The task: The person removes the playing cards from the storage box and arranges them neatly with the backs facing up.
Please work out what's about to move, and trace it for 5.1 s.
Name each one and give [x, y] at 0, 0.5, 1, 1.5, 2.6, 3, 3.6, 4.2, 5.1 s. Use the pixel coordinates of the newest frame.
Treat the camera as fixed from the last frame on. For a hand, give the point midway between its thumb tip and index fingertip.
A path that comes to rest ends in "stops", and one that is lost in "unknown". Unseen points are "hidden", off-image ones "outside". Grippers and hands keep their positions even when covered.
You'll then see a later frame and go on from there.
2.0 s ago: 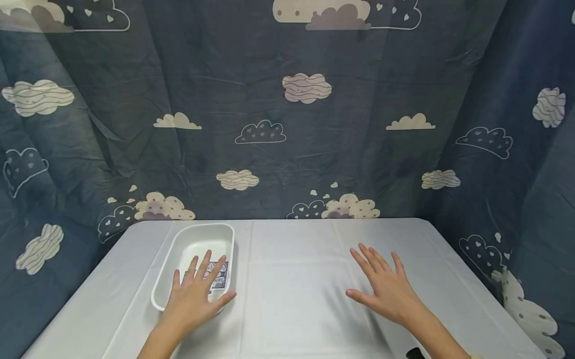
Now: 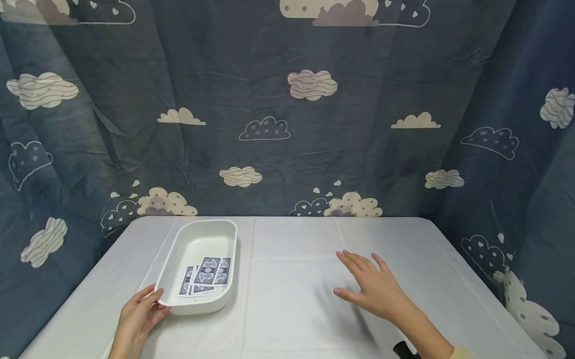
blue-backed playing card: [208, 270] [208, 270] [208, 270] [208, 270] [203, 277] [203, 279] [199, 277] [204, 270] [261, 275]
right hand: [342, 270] [296, 255] [239, 256] [212, 271] [213, 281] [212, 280] [207, 278] [208, 272] [266, 276]

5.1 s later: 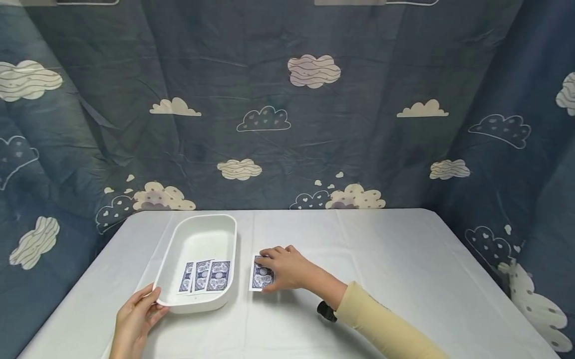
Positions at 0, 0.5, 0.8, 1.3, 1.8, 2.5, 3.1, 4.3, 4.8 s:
blue-backed playing card: [218, 276] [218, 276] [218, 276] [218, 276] [218, 276] [215, 278] [212, 277] [275, 262] [288, 279]
right hand: [267, 273] [268, 280] [267, 281] [258, 263] [216, 271] [220, 279] [218, 278] [277, 262] [292, 277]

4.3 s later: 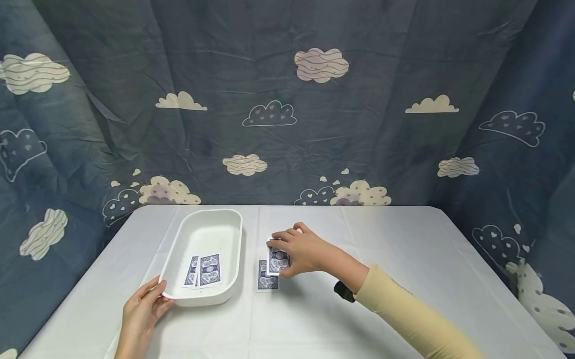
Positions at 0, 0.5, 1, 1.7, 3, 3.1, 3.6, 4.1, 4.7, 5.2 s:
blue-backed playing card: [279, 258] [293, 275] stops
blue-backed playing card: [209, 269] [209, 269] [209, 269] [209, 269] [208, 272] [208, 273] [204, 272] [225, 255] [290, 257] [319, 269]
right hand: [282, 258] [296, 274] [298, 275] [266, 255] [214, 274] [215, 273] [211, 271] [230, 256] [294, 259] [322, 270]

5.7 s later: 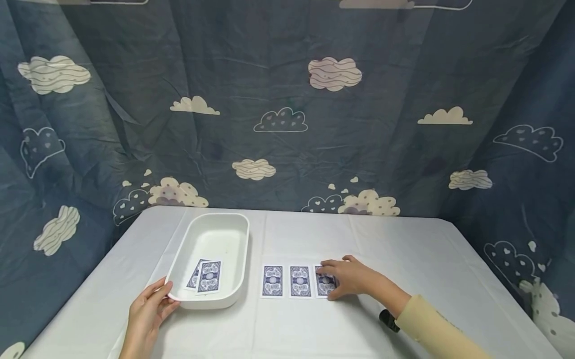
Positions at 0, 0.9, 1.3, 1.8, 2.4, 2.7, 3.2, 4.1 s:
blue-backed playing card: [209, 276] [209, 276] [209, 276] [209, 276] [208, 278] [207, 279] [210, 270] [285, 256]
right hand: [330, 283] [263, 253] [226, 261] [216, 275] [216, 277] [215, 278] [218, 271] [291, 259]

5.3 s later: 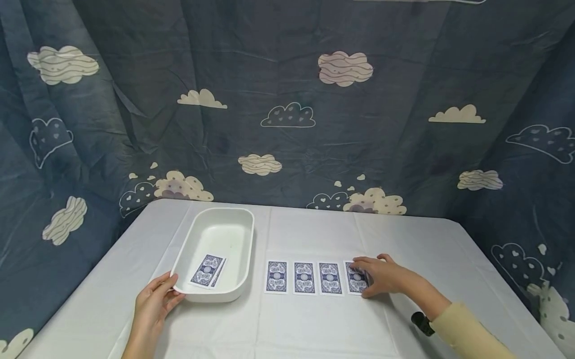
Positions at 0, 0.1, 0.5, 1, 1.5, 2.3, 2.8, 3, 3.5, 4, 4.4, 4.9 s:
blue-backed playing card: [207, 270] [207, 270] [207, 270] [207, 270] [207, 270] [205, 271] [206, 272] [208, 272] [209, 260] [241, 248] [279, 246] [341, 257]
right hand: [363, 280] [363, 280] [359, 276] [301, 253] [235, 258] [209, 270] [211, 269] [212, 268] [217, 261] [248, 251] [286, 249] [346, 258]

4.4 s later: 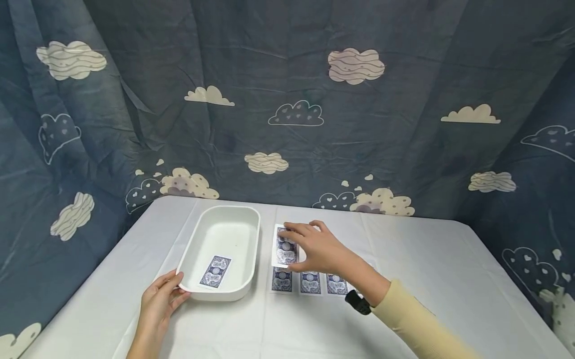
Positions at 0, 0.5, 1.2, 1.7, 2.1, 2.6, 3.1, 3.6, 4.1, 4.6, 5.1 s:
blue-backed playing card: [287, 247] [349, 259] [392, 277] stops
right hand: [292, 250] [353, 260] [396, 278] [397, 281] [399, 283] [397, 281] [338, 256] [268, 251] [227, 268] [219, 272] [222, 269]

